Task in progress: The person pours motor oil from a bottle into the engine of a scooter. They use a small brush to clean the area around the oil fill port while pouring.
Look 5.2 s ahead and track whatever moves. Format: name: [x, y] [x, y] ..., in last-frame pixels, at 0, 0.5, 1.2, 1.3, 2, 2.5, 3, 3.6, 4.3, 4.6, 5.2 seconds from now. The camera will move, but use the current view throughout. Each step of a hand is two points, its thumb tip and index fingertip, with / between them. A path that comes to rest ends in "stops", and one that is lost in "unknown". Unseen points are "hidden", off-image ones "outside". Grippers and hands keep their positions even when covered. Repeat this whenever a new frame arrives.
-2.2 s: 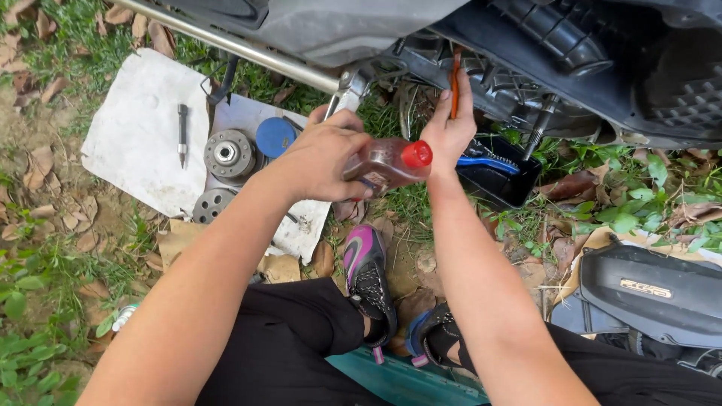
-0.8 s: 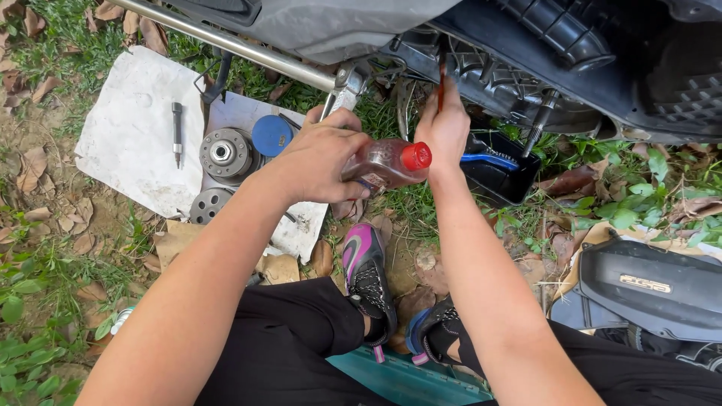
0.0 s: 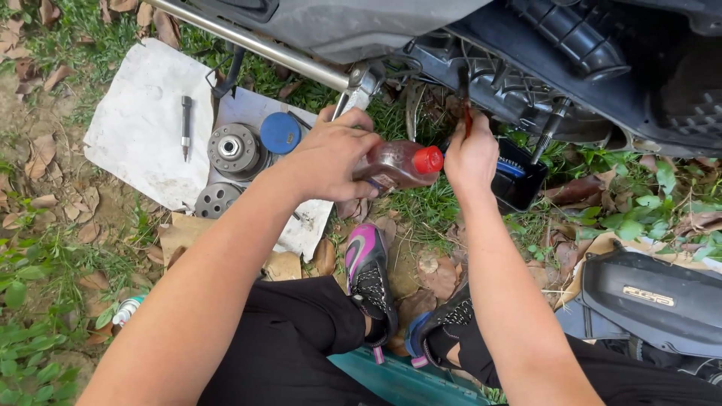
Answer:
small orange-handled paintbrush: [466, 107] [445, 99] [472, 90] [479, 81] [509, 109] [514, 99] [535, 103] [524, 141] [546, 137] [576, 168] [575, 173]
right hand: [461, 123]/[468, 108] [439, 125]/[450, 103] [463, 122]/[473, 98] [461, 112]/[471, 83] [504, 126]/[513, 107] [506, 118]/[508, 101] [514, 134]/[523, 108] [526, 150]/[540, 125] [544, 143]/[549, 115] [576, 172]/[597, 153] [563, 172]/[573, 152]

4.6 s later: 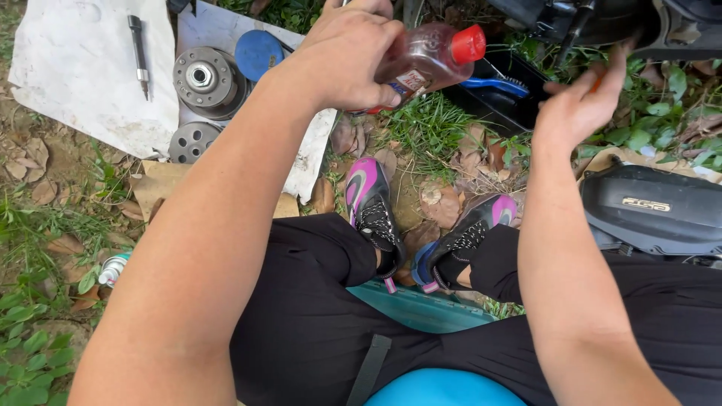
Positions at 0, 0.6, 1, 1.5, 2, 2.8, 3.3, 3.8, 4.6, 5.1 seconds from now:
plastic bottle with red cap: [421, 62] [413, 65] [434, 47] [420, 53] [423, 50] [422, 47] [423, 49] [426, 46] [427, 50] [426, 54]
small orange-handled paintbrush: [601, 70] [597, 78] [615, 59] [502, 10] outside outside [480, 13] [466, 6] outside outside
left hand: [394, 105]/[386, 59] [390, 107]/[386, 61] [415, 91]/[391, 48] [403, 89]/[393, 44] [406, 85]/[395, 43] [408, 84]/[397, 38] [407, 87]/[397, 38] [409, 86]/[400, 37] [410, 91]/[394, 43] [409, 89]/[401, 38]
right hand: [601, 74]/[626, 49] [584, 77]/[595, 54] [613, 76]/[611, 56] [491, 38]/[496, 22] [495, 34]/[502, 11] [476, 24]/outside [461, 36]/[463, 31] [451, 30]/[447, 28] outside outside

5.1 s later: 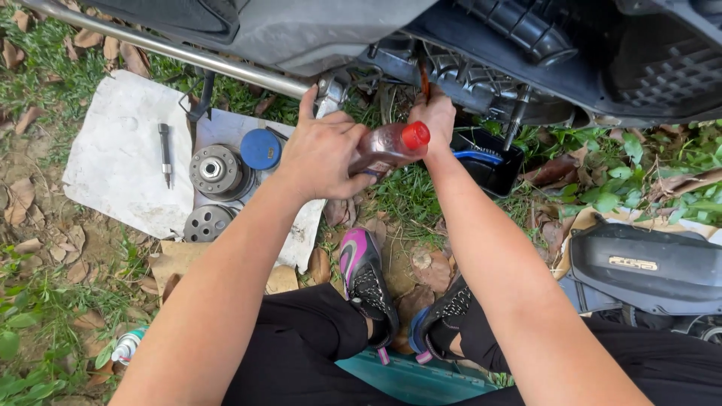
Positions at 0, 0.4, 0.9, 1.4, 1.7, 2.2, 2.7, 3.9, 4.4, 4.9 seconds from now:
plastic bottle with red cap: [385, 149] [385, 147] [385, 143] [386, 143] [386, 147] [386, 143] [383, 140] [388, 117] [403, 152] [383, 112]
small orange-handled paintbrush: [424, 77] [418, 83] [413, 63] [423, 69] [418, 68] [424, 65] [420, 84] [562, 218] [557, 223] [556, 229]
left hand: [373, 178]/[363, 138] [373, 177]/[362, 137] [376, 180]/[357, 144] [375, 179]/[359, 142] [375, 180]/[360, 143] [375, 178]/[361, 143] [375, 176]/[357, 142] [394, 98]/[379, 104] [423, 132]/[399, 133] [378, 91]/[365, 98]
right hand: [419, 98]/[418, 94] [415, 103]/[418, 87] [412, 74]/[406, 59] [425, 82]/[424, 60] [424, 84]/[415, 61] [429, 73]/[418, 56] [431, 101]/[423, 85] [596, 237]/[574, 221] [588, 244]/[570, 224] [582, 244]/[562, 228]

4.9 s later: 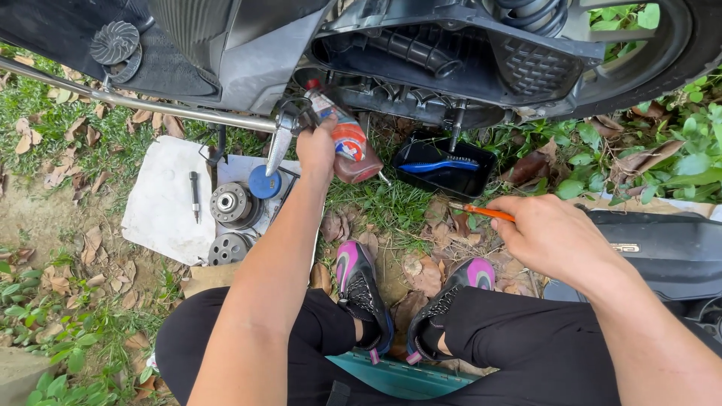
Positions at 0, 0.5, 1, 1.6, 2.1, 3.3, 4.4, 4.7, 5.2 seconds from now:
plastic bottle with red cap: [344, 135] [350, 161] [357, 172] [354, 173] [355, 178] [380, 171] [400, 192] [401, 190] [415, 171]
left hand: [333, 119]/[330, 127] [349, 143]/[344, 148] [362, 162]/[354, 156] [361, 155]/[354, 158] [363, 162]/[353, 163] [405, 162]/[392, 156] [422, 185]/[409, 177] [425, 184]/[412, 175] [435, 167]/[419, 161]
right hand: [501, 220]/[493, 211] [495, 223]/[487, 217] [494, 224]/[486, 218] [494, 223]/[487, 221] stops

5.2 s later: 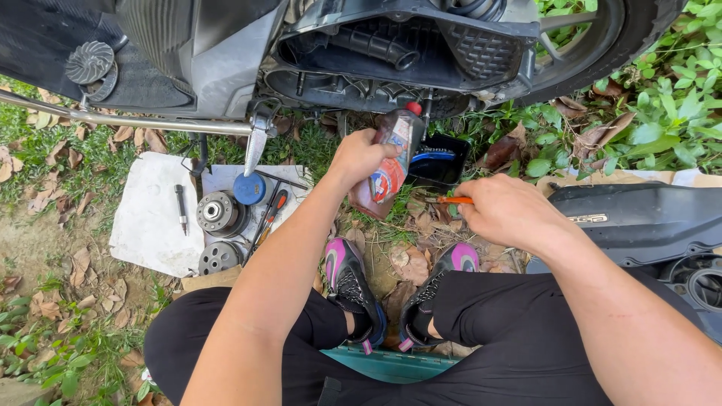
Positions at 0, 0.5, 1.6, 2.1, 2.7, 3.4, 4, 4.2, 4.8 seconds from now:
plastic bottle with red cap: [388, 161] [381, 172] [397, 185] [388, 178] [381, 192] [355, 189] [367, 182] stops
small orange-handled paintbrush: [451, 200] [451, 200] [454, 201] [455, 200] [457, 204] [475, 124] [451, 132] stops
left hand: [405, 155]/[392, 151] [401, 164]/[386, 160] [420, 177]/[406, 175] [414, 167]/[398, 164] [403, 180]/[391, 183] [371, 182]/[362, 180] [381, 174]/[369, 175] stops
right hand: [466, 207]/[459, 205] [465, 209]/[460, 205] [469, 209]/[463, 206] [472, 207]/[467, 209] [474, 209]/[465, 208] [481, 137]/[481, 129] [462, 137]/[458, 132] stops

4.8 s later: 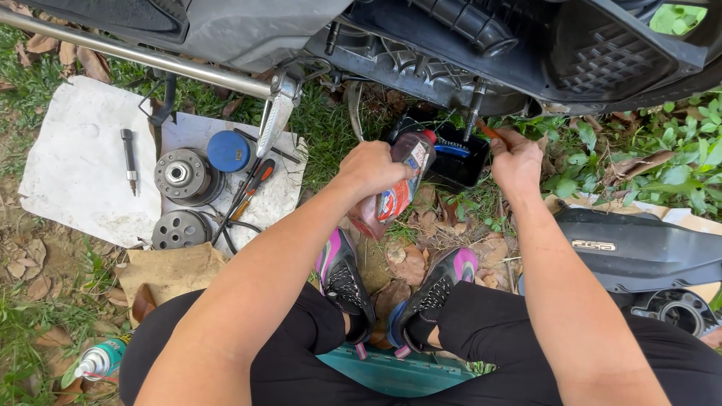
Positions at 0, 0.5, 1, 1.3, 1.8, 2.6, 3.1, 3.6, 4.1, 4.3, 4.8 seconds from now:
plastic bottle with red cap: [396, 184] [389, 121] [347, 128] [343, 125] [348, 123] [349, 125] [349, 127] [345, 124] stops
small orange-handled paintbrush: [486, 130] [483, 134] [456, 147] [436, 125] [497, 144] [476, 182] [461, 180] [491, 211] [501, 228] [492, 228] [494, 221]
black plastic tray with blue brush: [449, 153] [449, 153] [449, 153] [449, 153] [449, 153] [449, 153] [434, 151] [467, 175] [478, 193] [470, 191] [470, 190]
left hand: [416, 178]/[395, 172] [385, 155]/[375, 115] [335, 161]/[337, 112] [332, 157]/[330, 108] [337, 155]/[331, 111] [336, 155]/[330, 112] [335, 158]/[328, 116] [332, 154]/[333, 110] stops
right hand: [492, 146]/[487, 137] [490, 141]/[484, 129] [443, 159]/[450, 149] [429, 147]/[436, 139] [494, 162]/[498, 145] [478, 196]/[478, 186] [461, 182]/[466, 191] [493, 208]/[498, 217] [501, 231]/[512, 238] [494, 228]/[507, 235] [501, 213]/[517, 216]

